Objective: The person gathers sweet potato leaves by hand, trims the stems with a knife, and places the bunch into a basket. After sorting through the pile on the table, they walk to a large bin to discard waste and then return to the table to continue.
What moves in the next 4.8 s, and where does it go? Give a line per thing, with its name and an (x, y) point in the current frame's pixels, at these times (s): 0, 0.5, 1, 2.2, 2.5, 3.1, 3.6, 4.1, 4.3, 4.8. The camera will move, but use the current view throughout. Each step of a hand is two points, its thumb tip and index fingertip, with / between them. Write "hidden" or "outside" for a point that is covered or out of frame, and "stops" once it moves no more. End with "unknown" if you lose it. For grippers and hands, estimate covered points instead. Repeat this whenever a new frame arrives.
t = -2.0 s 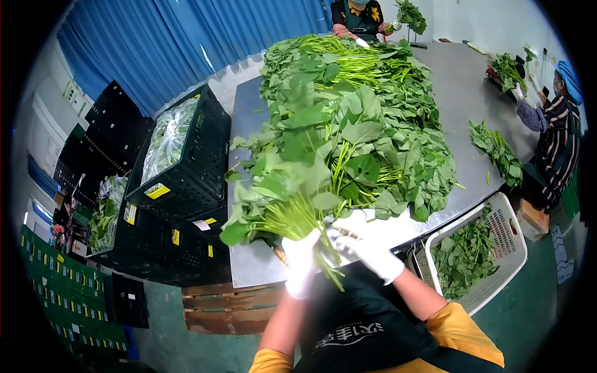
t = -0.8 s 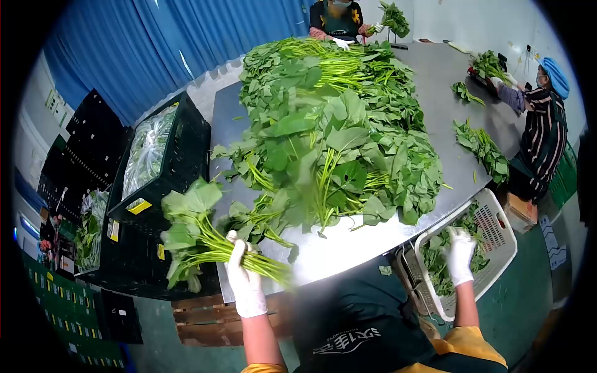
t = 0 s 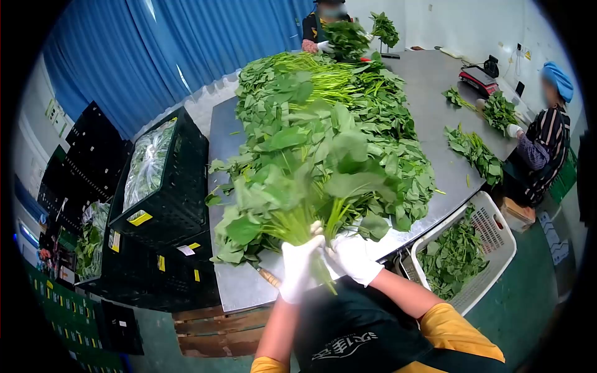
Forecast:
bunch of sweet potato leaves: (285, 219) (250, 237) (229, 246) (248, 231) (245, 234) (221, 246) (228, 229) (191, 283) (180, 292) (195, 271)
left hand: (321, 237)/(316, 226) (271, 236)/(264, 231) (253, 251)/(249, 245) (270, 244)/(265, 235) (268, 248)/(261, 238) (253, 253)/(248, 247) (246, 254)/(253, 254) (203, 284)/(205, 271) (204, 293)/(203, 282) (226, 270)/(226, 264)
right hand: (326, 248)/(334, 249) (359, 238)/(355, 240) (313, 231)/(319, 217) (378, 234)/(371, 229) (292, 241)/(299, 224) (282, 261)/(283, 255) (348, 276)/(361, 271) (295, 260)/(296, 249) (280, 250)/(286, 245) (308, 212)/(303, 214)

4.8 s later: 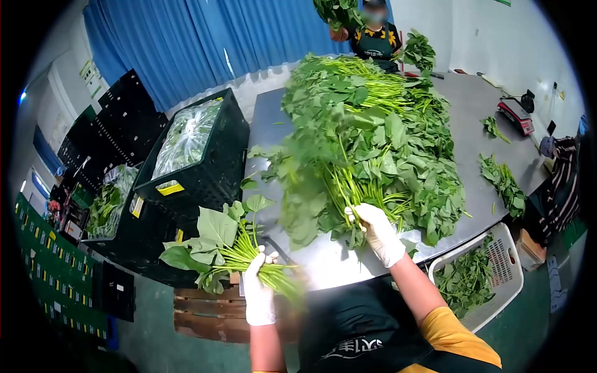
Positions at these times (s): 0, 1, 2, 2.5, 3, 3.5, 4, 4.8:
bunch of sweet potato leaves: (227, 250) (288, 223) (281, 219) (270, 230) (198, 259) (194, 260) (237, 240) (294, 237)
left hand: (260, 255)/(261, 249) (332, 237)/(324, 229) (322, 237)/(312, 225) (311, 243)/(300, 233) (239, 260)/(227, 253) (234, 262)/(222, 255) (286, 248)/(279, 240) (329, 257)/(325, 249)
right hand: (354, 210)/(349, 211) (348, 249)/(348, 235) (469, 239)/(457, 227) (368, 270)/(362, 268) (307, 222)/(299, 213) (272, 186)/(270, 177) (307, 201)/(308, 205) (366, 260)/(362, 257)

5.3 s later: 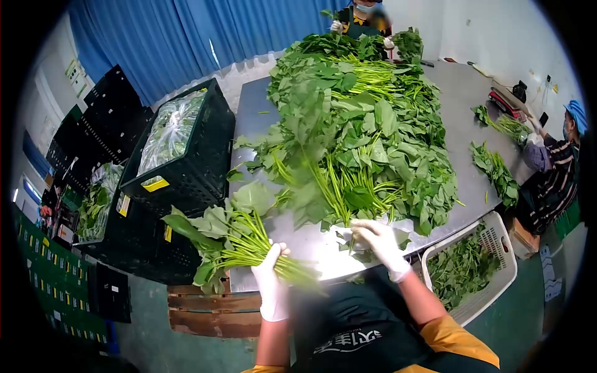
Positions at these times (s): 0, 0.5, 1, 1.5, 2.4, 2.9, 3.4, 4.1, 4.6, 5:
bunch of sweet potato leaves: (235, 242) (229, 247) (268, 231) (283, 223) (266, 216) (265, 211) (285, 220) (281, 221) (298, 217) (286, 215)
left hand: (276, 247)/(269, 241) (271, 251)/(264, 245) (317, 240)/(308, 230) (325, 247)/(311, 232) (309, 247)/(297, 230) (309, 234)/(302, 225) (329, 248)/(321, 231) (325, 252)/(323, 249) (331, 249)/(331, 236) (325, 244)/(319, 229)
right hand: (363, 229)/(359, 223) (339, 197)/(340, 197) (341, 231)/(339, 229) (332, 248)/(331, 246) (336, 257)/(329, 260) (462, 232)/(459, 224) (341, 260)/(338, 250) (341, 238)/(335, 209) (342, 257)/(341, 246) (394, 244)/(397, 230)

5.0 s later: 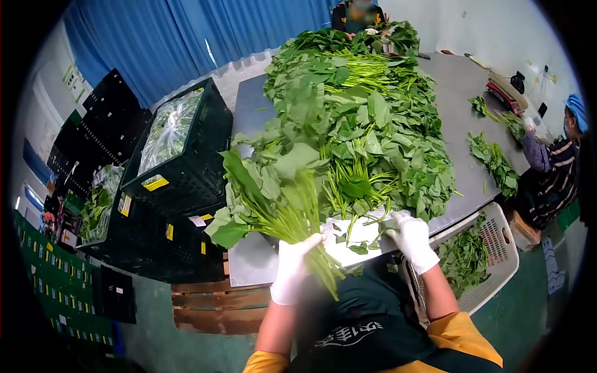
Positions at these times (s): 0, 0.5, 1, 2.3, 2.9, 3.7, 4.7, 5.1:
bunch of sweet potato leaves: (280, 207) (237, 220) (244, 221) (249, 222) (262, 211) (192, 318) (393, 277) (408, 279)
curved knife with wooden handle: hidden hidden hidden hidden hidden (263, 240) (460, 244) (462, 255)
left hand: (319, 234)/(313, 220) (282, 240)/(267, 226) (285, 231)/(280, 226) (294, 238)/(287, 233) (309, 236)/(297, 226) (231, 310)/(224, 302) (430, 252)/(427, 249) (451, 266)/(447, 257)
right hand: (391, 235)/(393, 221) (331, 205)/(336, 204) (335, 217)/(330, 220) (399, 219)/(394, 221) (308, 273)/(304, 247) (258, 275)/(265, 266) (457, 261)/(463, 252) (460, 266)/(464, 265)

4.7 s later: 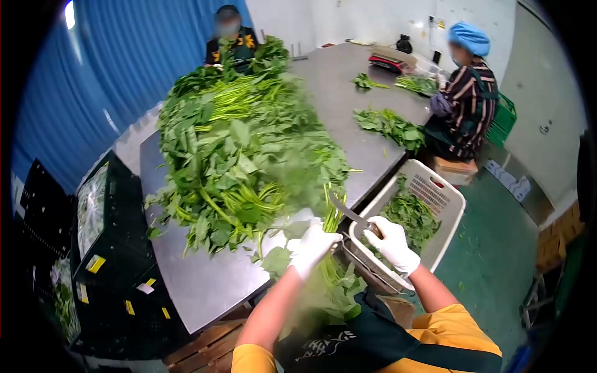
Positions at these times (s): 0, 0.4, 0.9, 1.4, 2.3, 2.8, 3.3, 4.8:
bunch of sweet potato leaves: (325, 270) (334, 269) (328, 276) (191, 274) (239, 200) (300, 153) (351, 116) (351, 116)
curved knife with wooden handle: (355, 217) (374, 225) (420, 261) (325, 237) (258, 254) (228, 259) stops
left hand: (339, 235)/(337, 234) (371, 239)/(365, 232) (367, 236)/(365, 224) (237, 249)/(232, 232) (308, 213)/(324, 189) unknown
right hand: (364, 233)/(368, 222) (378, 235)/(384, 232) (414, 267)/(417, 273) (320, 247)/(319, 235) (296, 221)/(293, 205) unknown

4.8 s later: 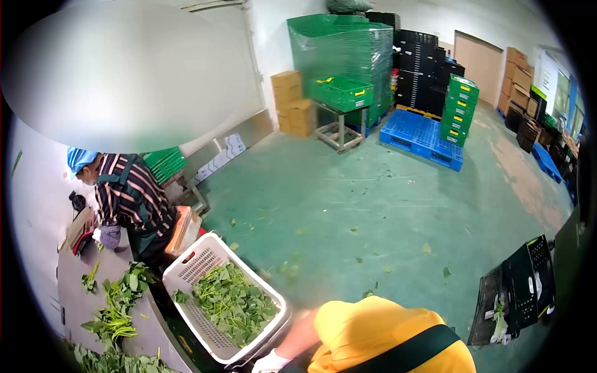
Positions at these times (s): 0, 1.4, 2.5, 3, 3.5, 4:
left hand: (227, 372)/(229, 371) outside outside unknown

